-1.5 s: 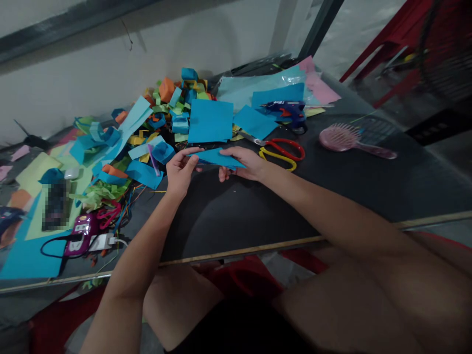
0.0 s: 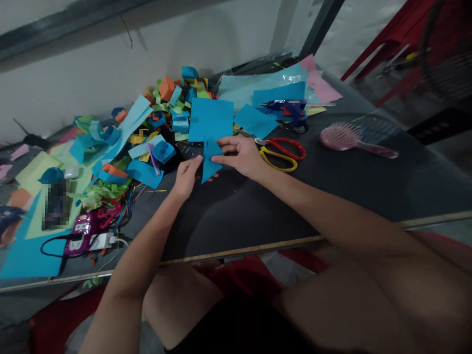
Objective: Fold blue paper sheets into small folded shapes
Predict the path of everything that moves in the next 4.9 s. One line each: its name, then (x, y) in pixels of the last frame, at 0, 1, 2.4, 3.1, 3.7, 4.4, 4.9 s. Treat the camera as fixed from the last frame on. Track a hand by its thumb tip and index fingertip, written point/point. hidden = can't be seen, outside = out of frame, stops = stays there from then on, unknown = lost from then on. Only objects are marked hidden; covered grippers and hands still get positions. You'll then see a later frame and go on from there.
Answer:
creased blue origami paper: (209, 160) (201, 147) (220, 126) (217, 132) (216, 131) (217, 141) (205, 154)
left hand: (204, 155)/(213, 167) (211, 157)/(208, 157) (207, 165)/(196, 143) (211, 160)/(208, 152) (211, 158)/(211, 155) (214, 158)/(215, 161) (215, 160)/(210, 172)
right hand: (210, 160)/(210, 146) (213, 156)/(212, 151) (227, 132)/(230, 143) (225, 139)/(224, 145) (224, 137)/(226, 144) (224, 134)/(225, 155) (212, 152)/(213, 162)

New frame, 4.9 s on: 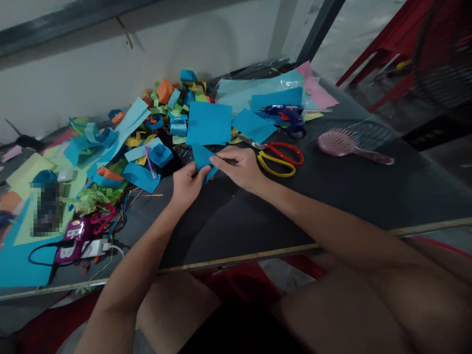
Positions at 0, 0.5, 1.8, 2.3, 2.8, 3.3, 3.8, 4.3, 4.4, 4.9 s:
creased blue origami paper: (204, 159) (213, 166) (227, 156) (226, 156) (219, 163) (214, 160) (206, 155) (207, 156) (206, 157) (204, 174)
left hand: (213, 166)/(208, 177) (218, 174)/(213, 181) (223, 174)/(222, 175) (220, 172)/(220, 175) (221, 172)/(221, 183) (223, 172)/(219, 179) (217, 166)/(217, 174) (219, 168)/(220, 177) (220, 169)/(221, 178) (201, 159)/(200, 159)
right hand: (210, 158)/(211, 168) (213, 154)/(210, 162) (237, 130)/(232, 136) (234, 132)/(233, 145) (222, 146)/(220, 152) (217, 151)/(214, 151) (210, 154)/(217, 172) (216, 148)/(221, 169) (214, 150)/(219, 167) (206, 165)/(206, 176)

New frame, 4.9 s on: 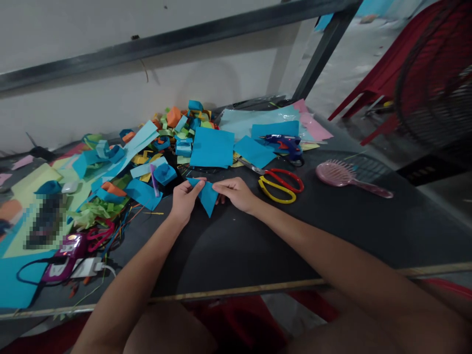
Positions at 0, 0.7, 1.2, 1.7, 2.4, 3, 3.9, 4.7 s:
creased blue origami paper: (207, 195) (207, 197) (209, 199) (208, 197) (205, 187) (201, 182) (202, 178) (199, 176)
left hand: (206, 180)/(204, 179) (195, 172)/(205, 180) (210, 183)/(208, 182) (194, 170)/(208, 181) (199, 173)/(202, 175) (192, 166)/(199, 169) (199, 172)/(201, 179) (217, 189)/(212, 184)
right hand: (210, 186)/(209, 197) (209, 188)/(211, 196) (210, 190)/(212, 197) (211, 189)/(212, 195) (206, 197)/(215, 201) stops

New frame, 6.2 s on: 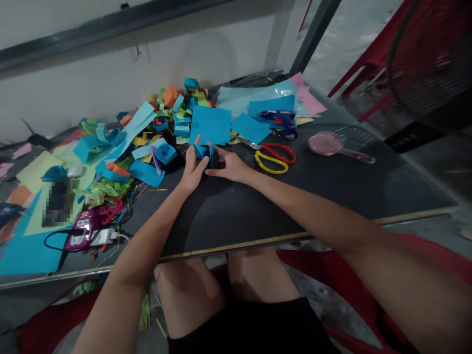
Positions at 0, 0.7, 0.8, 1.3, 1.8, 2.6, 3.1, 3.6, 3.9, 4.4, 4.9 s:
creased blue origami paper: (204, 152) (208, 158) (212, 159) (203, 161) (206, 167) (206, 165) (208, 164) (204, 158) (205, 151) (204, 152) (207, 155)
left hand: (208, 157)/(204, 137) (202, 162)/(200, 143) (205, 164)/(208, 146) (207, 162)/(198, 146) (203, 151)/(208, 161) (209, 160)/(209, 160) (204, 158)/(204, 167) (199, 152)/(196, 162) (200, 154)/(199, 167) (199, 153)/(197, 165) (201, 154)/(199, 169)
right hand: (204, 173)/(203, 145) (207, 158)/(207, 150) (208, 152)/(209, 155) (223, 140)/(215, 160) (208, 160)/(212, 163) (208, 160)/(209, 164) (213, 160)/(213, 164) (213, 159)/(218, 168) (216, 153)/(218, 160) (214, 154)/(216, 163) (213, 156)/(215, 161)

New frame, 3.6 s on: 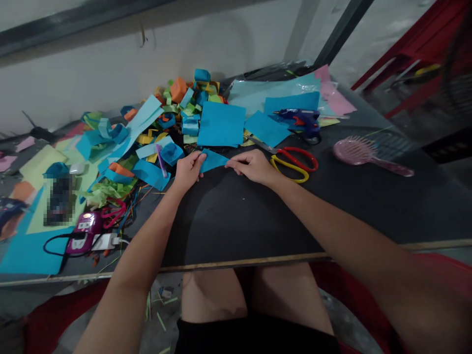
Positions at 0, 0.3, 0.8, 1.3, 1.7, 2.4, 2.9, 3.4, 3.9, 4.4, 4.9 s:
creased blue origami paper: (213, 160) (214, 153) (214, 153) (216, 157) (217, 155) (219, 152) (218, 152) (219, 152) (217, 153) stops
left hand: (208, 154)/(204, 164) (209, 155)/(207, 170) (209, 155)/(205, 167) (210, 156)/(208, 172) (209, 156)/(211, 168) (205, 155)/(207, 162) (205, 155)/(207, 162) (206, 155)/(208, 161) (203, 155)/(204, 146) (200, 153)/(203, 146) (213, 164)/(204, 146)
right hand: (224, 162)/(229, 172) (227, 156)/(228, 163) (225, 157)/(227, 166) (224, 159)/(225, 164) (227, 155)/(224, 157) (229, 150)/(227, 153) (229, 150)/(227, 153) (232, 149)/(228, 151) (230, 150)/(226, 151) (225, 159)/(225, 148) (230, 148)/(227, 163)

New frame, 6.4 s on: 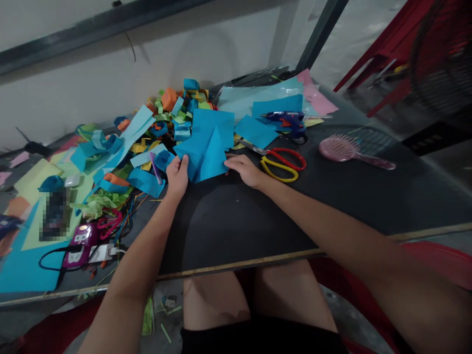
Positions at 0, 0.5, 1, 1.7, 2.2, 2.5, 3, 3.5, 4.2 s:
creased blue origami paper: (204, 155) (206, 157) (205, 157) (202, 150) (209, 162) (213, 165) (213, 161) (206, 162) (215, 161)
left hand: (188, 155)/(184, 168) (192, 155)/(194, 159) (192, 155)/(194, 160) (181, 153)/(181, 160) (195, 157)/(196, 158) (200, 160)/(209, 166) (208, 163)/(207, 162) (207, 161)/(201, 174) (209, 164)/(204, 169)
right hand: (221, 161)/(228, 176) (219, 167)/(211, 157) (220, 165)/(218, 165) (228, 158)/(238, 166) (223, 161)/(224, 159) (216, 167)/(224, 170) (214, 173)/(221, 172) (218, 163)/(224, 146) (212, 169)/(221, 178)

